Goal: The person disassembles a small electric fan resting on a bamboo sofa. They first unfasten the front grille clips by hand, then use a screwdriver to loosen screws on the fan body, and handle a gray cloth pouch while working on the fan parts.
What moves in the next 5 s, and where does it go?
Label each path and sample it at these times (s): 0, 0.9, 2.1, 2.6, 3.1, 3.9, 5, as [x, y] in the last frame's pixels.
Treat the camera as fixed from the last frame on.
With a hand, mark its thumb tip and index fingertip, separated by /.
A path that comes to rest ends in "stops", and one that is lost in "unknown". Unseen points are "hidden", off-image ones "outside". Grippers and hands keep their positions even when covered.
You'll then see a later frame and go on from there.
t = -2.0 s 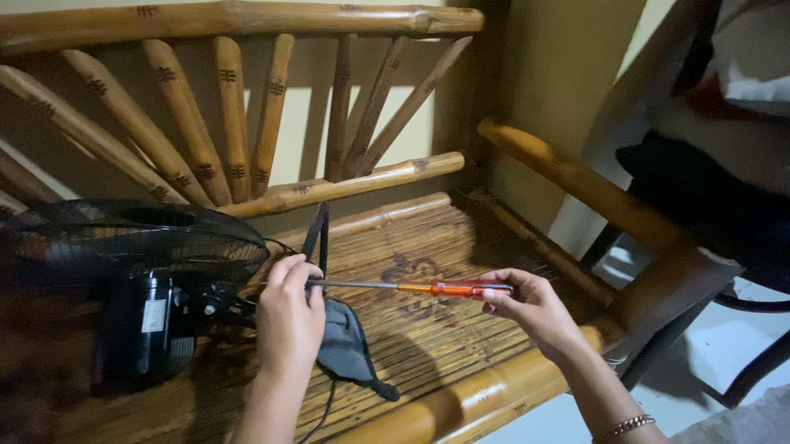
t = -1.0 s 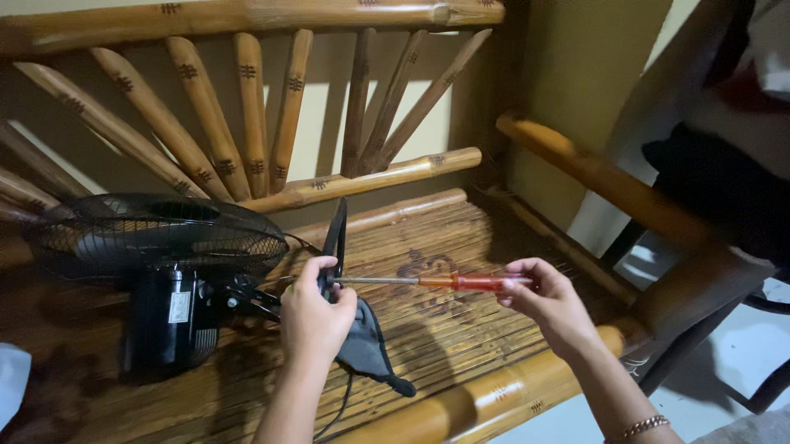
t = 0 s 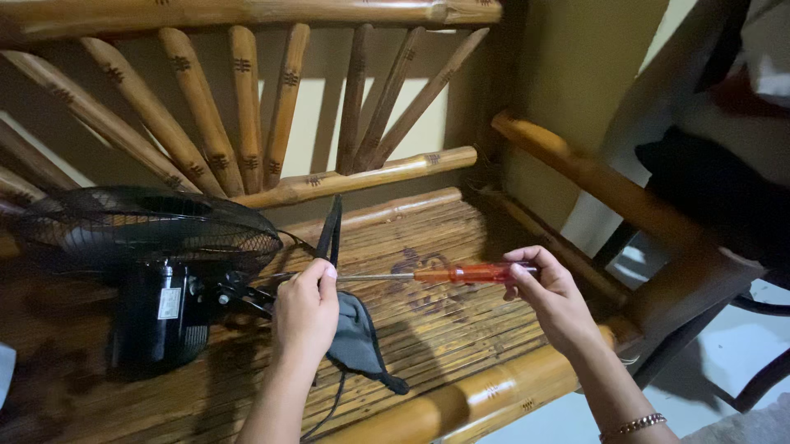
left hand: [330, 268]/[329, 273] [330, 267]/[331, 274] [328, 263]/[330, 266] [301, 271]/[305, 253] [305, 268]/[316, 252] [326, 275]/[323, 270] [285, 258]/[328, 276]
right hand: [513, 266]/[505, 259] [509, 266]/[501, 274] [509, 273]/[506, 254] [494, 280]/[495, 258] [497, 275]/[497, 275] [496, 275]/[496, 268] [506, 287]/[499, 265]

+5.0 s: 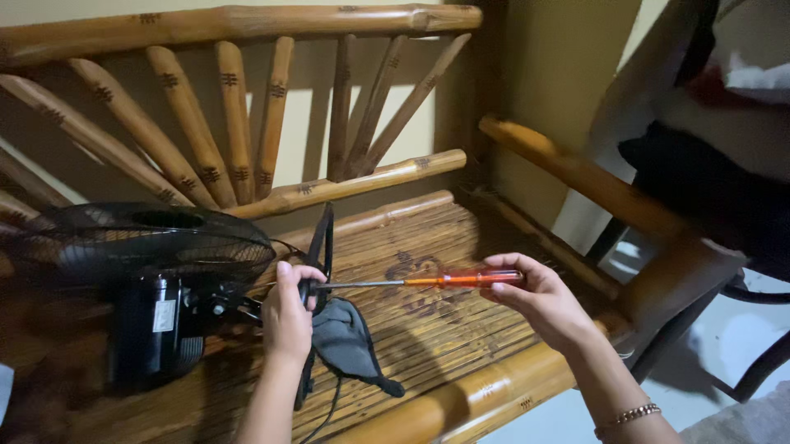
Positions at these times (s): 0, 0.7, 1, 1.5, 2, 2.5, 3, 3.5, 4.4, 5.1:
orange-handled screwdriver: [422, 281] [422, 283] [419, 284] [417, 280] [418, 284] [422, 279] [424, 296] [414, 308] [409, 298] [417, 297]
left hand: [279, 266]/[322, 282] [332, 275]/[324, 285] [303, 264]/[319, 281] [297, 266]/[311, 274] [304, 271]/[312, 306] [309, 273]/[323, 303] [317, 279]/[323, 309] [319, 284]/[318, 313] [274, 261]/[313, 312] [321, 276]/[318, 304]
right hand: [496, 285]/[489, 264] [487, 283]/[478, 272] [488, 283]/[479, 275] [484, 285]/[478, 268] [482, 290]/[476, 274] [472, 301]/[479, 264] [464, 316]/[479, 294] [460, 332]/[463, 306] [466, 323]/[470, 288] [448, 315]/[449, 292]

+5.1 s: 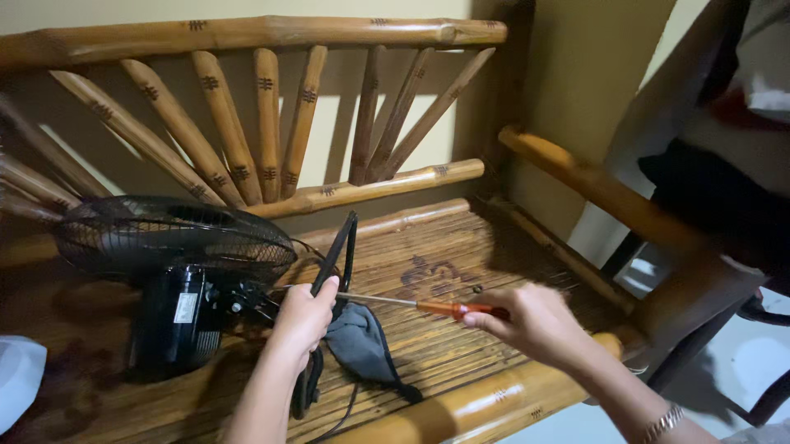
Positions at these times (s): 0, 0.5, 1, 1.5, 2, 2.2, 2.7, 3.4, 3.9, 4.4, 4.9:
orange-handled screwdriver: [434, 307] [426, 298] [466, 303] [457, 247] [419, 310] [404, 327] stops
gray cloth with black trim: [362, 345] [362, 345] [362, 345] [362, 345] [362, 345] [348, 340] [385, 280] [312, 315] [300, 290] [342, 246] [320, 285]
left hand: [335, 278]/[331, 305] [342, 274]/[331, 305] [331, 288]/[338, 315] [353, 292]/[348, 289] [319, 282]/[341, 313] [290, 279]/[343, 307] [296, 271]/[323, 326] [281, 268]/[324, 304] [311, 266]/[333, 312] [337, 300]/[352, 305] [319, 290]/[345, 326]
right hand: [461, 324]/[463, 301] [468, 309]/[470, 282] [495, 314]/[493, 325] [471, 281]/[470, 277] [438, 327]/[438, 322] [365, 364]/[374, 344] [416, 265]/[402, 276] [334, 292]/[334, 293] [347, 289]/[339, 281] [358, 233]/[365, 231] [352, 274]/[349, 285]

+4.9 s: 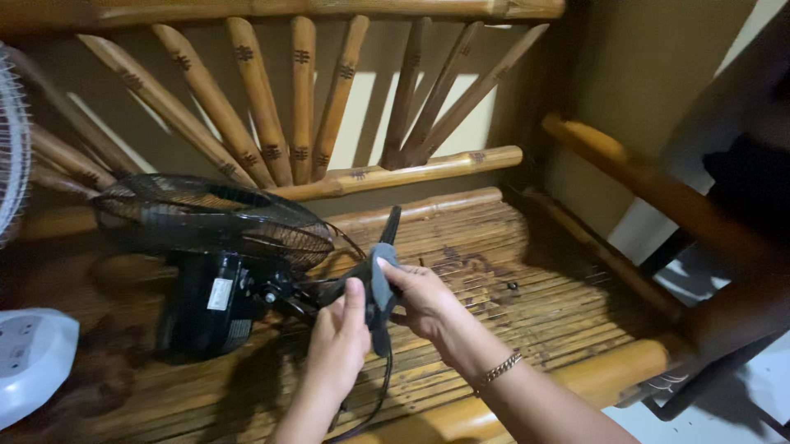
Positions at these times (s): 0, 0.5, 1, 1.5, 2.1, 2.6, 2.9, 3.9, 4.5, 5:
black electric fan with tubular stand: [239, 266] [240, 265] [232, 268] [234, 269] [226, 275] [232, 272] stops
gray cloth with black trim: [379, 286] [365, 246] [362, 248] [424, 317] [464, 330] stops
small black rubber foot: [512, 285] [512, 285] [512, 285] [512, 285] [512, 285] [511, 268] [511, 257] [479, 245] [468, 243] [468, 247]
left hand: [353, 281]/[377, 319] [368, 285]/[376, 283] [354, 274]/[372, 312] [364, 288]/[354, 308] [369, 292]/[344, 267] [454, 277]/[440, 249] [465, 284]/[457, 268] [454, 255]/[456, 245] [446, 254]/[444, 241] [444, 255]/[441, 239]
right hand: [383, 264]/[379, 275] [383, 213]/[379, 218] [387, 219]/[373, 230] [437, 259]/[433, 263] [515, 295]/[518, 275] [509, 294]/[502, 286] [500, 263]/[501, 254] [465, 248]/[466, 242] [457, 255]/[456, 243] [455, 256]/[456, 246]

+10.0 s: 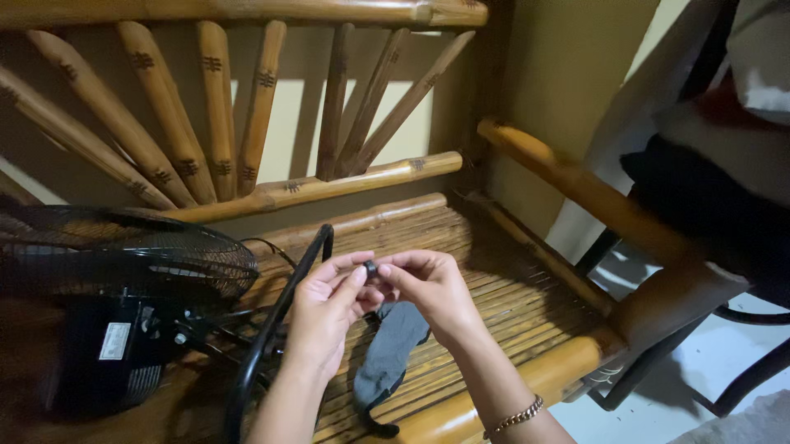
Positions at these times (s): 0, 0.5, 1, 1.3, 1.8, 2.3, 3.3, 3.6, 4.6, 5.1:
gray cloth with black trim: [389, 352] [389, 352] [389, 352] [389, 352] [389, 352] [389, 352] [385, 352] [374, 334] [401, 336] [389, 344]
small black rubber foot: [370, 268] [381, 270] [407, 263] [412, 269] [401, 284] [396, 287] [378, 270] [367, 262] [379, 275] [380, 279]
left hand: [362, 271]/[371, 257] [375, 269]/[386, 261] [401, 270]/[406, 263] [405, 274]/[405, 268] [401, 288]/[400, 277] [395, 289]/[395, 279] [369, 272]/[374, 265] [357, 269]/[364, 261] [370, 283]/[376, 288] [373, 282]/[378, 282]
right hand: [386, 269]/[379, 269] [389, 280]/[390, 277] [412, 274]/[409, 260] [418, 276]/[419, 267] [469, 324]/[473, 325] [456, 318]/[457, 317] [383, 279]/[379, 266] [374, 290]/[372, 270] [384, 284]/[378, 257] [381, 287]/[384, 269]

